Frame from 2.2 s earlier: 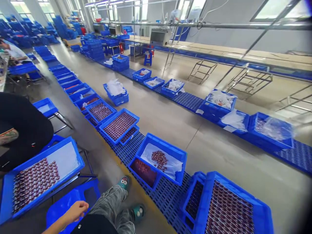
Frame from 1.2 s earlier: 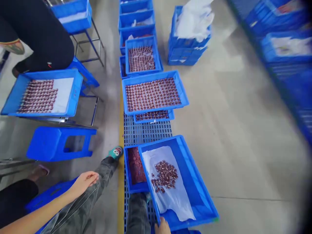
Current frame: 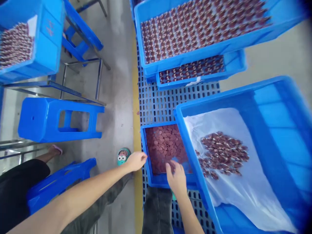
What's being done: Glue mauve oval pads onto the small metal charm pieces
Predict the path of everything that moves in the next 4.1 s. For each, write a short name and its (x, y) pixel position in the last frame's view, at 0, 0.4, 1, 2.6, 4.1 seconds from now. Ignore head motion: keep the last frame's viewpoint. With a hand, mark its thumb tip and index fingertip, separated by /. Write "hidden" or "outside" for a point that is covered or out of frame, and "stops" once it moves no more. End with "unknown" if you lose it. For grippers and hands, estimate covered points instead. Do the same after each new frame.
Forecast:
handful of mauve oval pads: hidden (171, 144) (169, 143) hidden outside
left hand: (150, 159)/(149, 155) (167, 141)/(162, 132) (169, 141)/(168, 139) unknown

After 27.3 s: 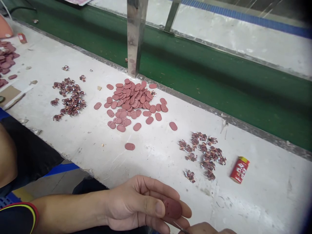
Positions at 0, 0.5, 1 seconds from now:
mauve oval pad: (172, 208) (146, 175) (149, 173)
left hand: (166, 210)/(176, 196) (142, 174)/(151, 165) (147, 171)/(151, 163)

